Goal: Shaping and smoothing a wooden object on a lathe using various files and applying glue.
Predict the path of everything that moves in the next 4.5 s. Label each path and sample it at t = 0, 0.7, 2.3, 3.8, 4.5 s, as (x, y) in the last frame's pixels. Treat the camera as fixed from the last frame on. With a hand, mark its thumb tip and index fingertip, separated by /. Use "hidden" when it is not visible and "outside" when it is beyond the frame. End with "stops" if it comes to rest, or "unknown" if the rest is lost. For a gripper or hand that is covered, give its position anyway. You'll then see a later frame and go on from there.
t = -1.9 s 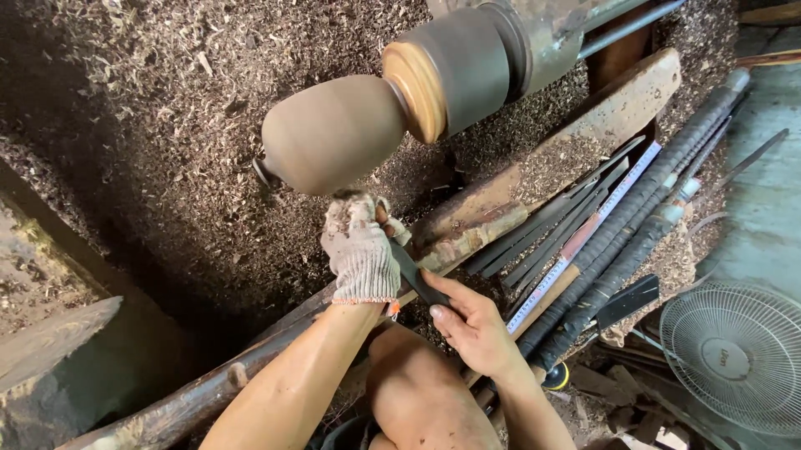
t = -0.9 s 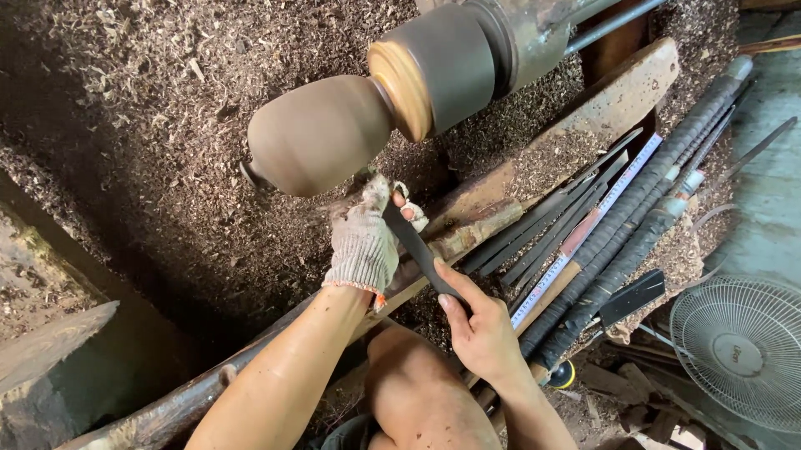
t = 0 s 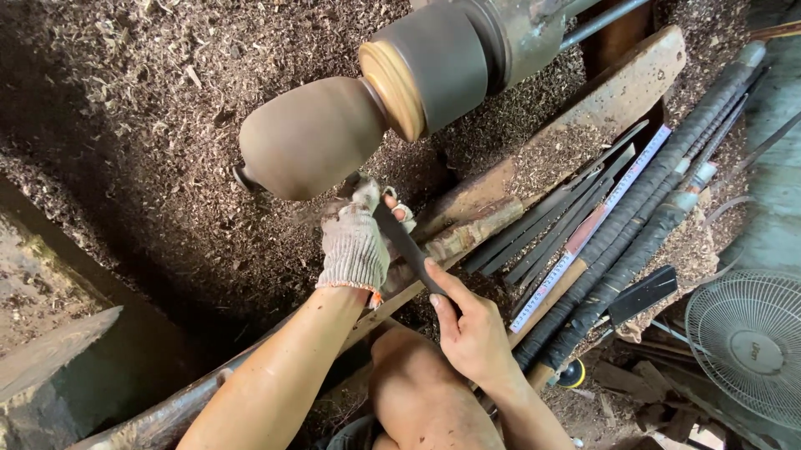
long gray steel chisel: hidden hidden hidden (399, 268) (412, 279)
left hand: (373, 185)/(377, 196) (354, 196)/(355, 204) outside (371, 200)/(380, 200) (351, 179)/(354, 182)
right hand: (436, 296)/(431, 261) (432, 304)/(423, 269) (531, 243)/(561, 234) (432, 348)/(427, 336) (444, 336)/(436, 327)

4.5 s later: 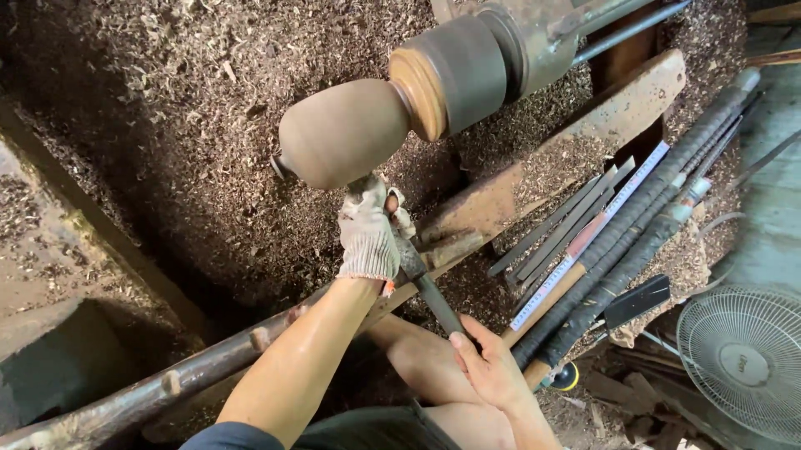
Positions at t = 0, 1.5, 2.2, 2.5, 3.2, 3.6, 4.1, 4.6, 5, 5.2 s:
wide flat dark steel scraper: hidden hidden hidden (578, 295) (404, 264) (412, 256) (430, 241) (442, 233) (391, 301) (374, 294)
long gray steel chisel: (423, 281) (568, 196) stops
long notched wooden tool rest bar: (260, 340) (260, 340) (260, 340) (278, 311) (274, 316) (274, 316) (274, 316) (274, 316) (289, 318) (307, 311)
left hand: (375, 184)/(377, 187) (410, 140)/(406, 21) (382, 198)/(350, 84) (356, 258)/(397, 220) (364, 188)/(367, 191) (373, 176)/(374, 186) (393, 166)/(396, 179) (393, 156)/(401, 168) (365, 208)/(376, 220) (360, 202)/(373, 205)
right hand: (454, 336)/(445, 327) (624, 208)/(618, 212) outside (561, 316)/(570, 281) (435, 313)/(431, 273) (441, 308)/(437, 271) (463, 295)/(461, 259) (479, 288)/(475, 252) (418, 390)/(427, 345) (384, 370)/(394, 333)

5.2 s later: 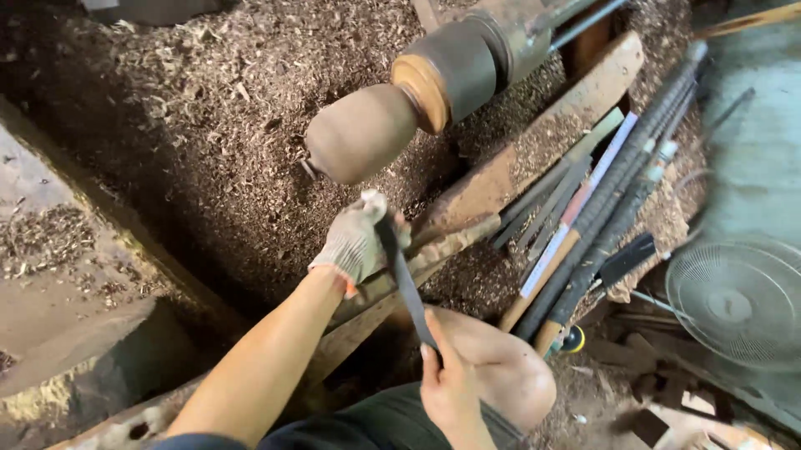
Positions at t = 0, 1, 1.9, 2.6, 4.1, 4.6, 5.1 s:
wide flat dark steel scraper: (404, 283) (396, 274) (399, 267) (397, 262) (382, 277) (380, 278) (378, 283)
left hand: (380, 200)/(392, 202) (371, 180)/(376, 189) (379, 178)/(379, 186) (379, 175)/(378, 181) (371, 176)/(374, 184) (362, 170)/(372, 173) (360, 178)/(363, 174)
right hand: (422, 349)/(429, 315) (414, 337)/(417, 301) (419, 329)/(423, 295) (417, 334)/(423, 296) (385, 348)/(396, 306) (391, 344)/(399, 302) (392, 348)/(395, 305)

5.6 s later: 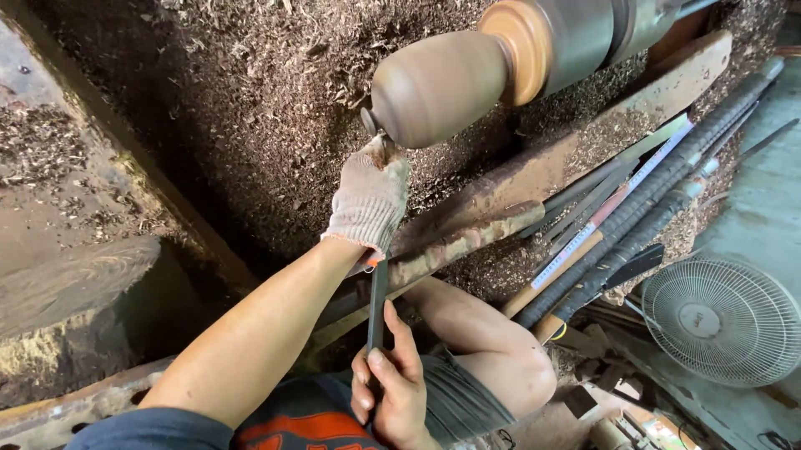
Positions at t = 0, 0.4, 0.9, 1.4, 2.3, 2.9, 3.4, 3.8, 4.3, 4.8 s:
wide flat dark steel scraper: (379, 281) (381, 278) (382, 278) (381, 276) (390, 271) (412, 261) (423, 259) (436, 250) (404, 267) (390, 278)
left hand: (405, 158)/(410, 157) (400, 159)/(406, 151) (400, 159)/(406, 157) (395, 155)/(402, 153) (408, 157)/(408, 160) (419, 157)/(424, 162) (430, 156)/(425, 161) (440, 156)/(438, 171) (418, 159)/(419, 169) (401, 160)/(408, 157)
right hand: (377, 352)/(388, 304) (383, 352)/(390, 302) (388, 350)/(391, 301) (381, 350)/(389, 301) (381, 354)/(399, 307) (403, 353)/(423, 307) (424, 350)/(439, 305) (443, 343)/(457, 303) (394, 354)/(414, 308) (387, 355)/(399, 306)

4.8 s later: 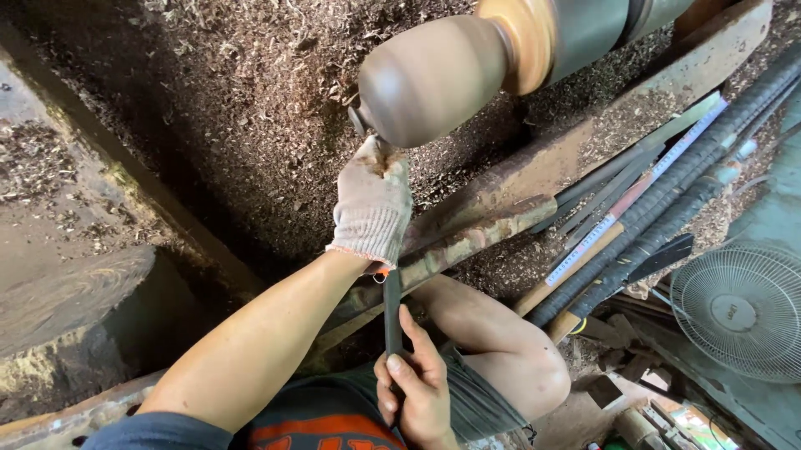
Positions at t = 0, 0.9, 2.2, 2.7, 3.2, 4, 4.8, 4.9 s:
wide flat dark steel scraper: (392, 281) (383, 266) (510, 278) (635, 220) (622, 215) hidden hidden hidden
narrow pointed steel chisel: hidden hidden hidden hidden (611, 242) (645, 324) (418, 256) (422, 257)
long notched wooden tool rest bar: (355, 301) (355, 301) (355, 301) (355, 301) (355, 301) hidden (360, 272) (365, 268)
left hand: (398, 159)/(405, 155) (385, 147)/(388, 151) unknown
right hand: (393, 360)/(404, 309) (380, 356)/(396, 305) (483, 350)/(486, 327) (592, 266)/(607, 250) (562, 265)/(586, 247) (602, 383)/(586, 361) (432, 328)/(438, 294) (433, 332)/(442, 295)

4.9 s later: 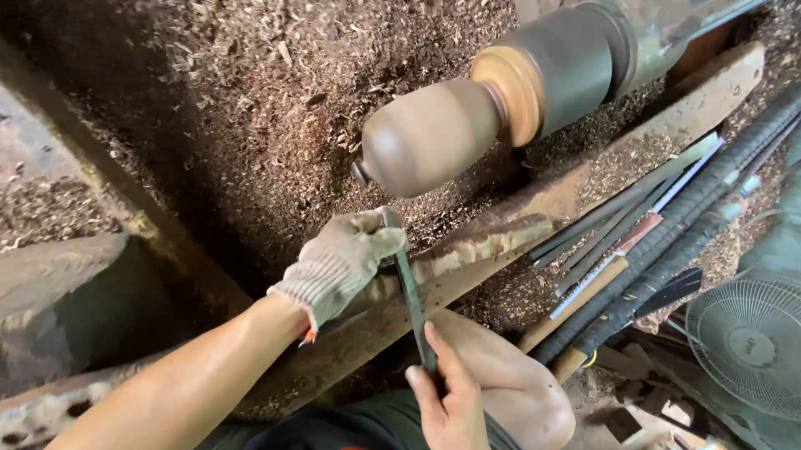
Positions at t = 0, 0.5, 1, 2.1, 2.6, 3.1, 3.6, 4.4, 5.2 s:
narrow pointed steel chisel: (412, 290) (400, 281) (398, 269) (398, 263) (397, 263) (398, 264) (399, 261) (395, 261) (400, 272)
long notched wooden tool rest bar: (350, 300) (363, 273) stops
left hand: (401, 238)/(402, 248) (397, 220)/(395, 235) (392, 215)/(392, 233) (390, 204)/(394, 222) (388, 205)/(393, 222) (388, 202)/(392, 215) (394, 198)/(380, 198) (384, 198)/(388, 202) (395, 205)/(387, 203)
right hand: (423, 369)/(433, 329) (413, 373)/(418, 322) (407, 364)/(410, 317) (409, 351)/(417, 312) (409, 350)/(417, 311) (412, 351)/(418, 308) (413, 352)/(417, 306) (409, 351)/(414, 305) (409, 363)/(420, 311)

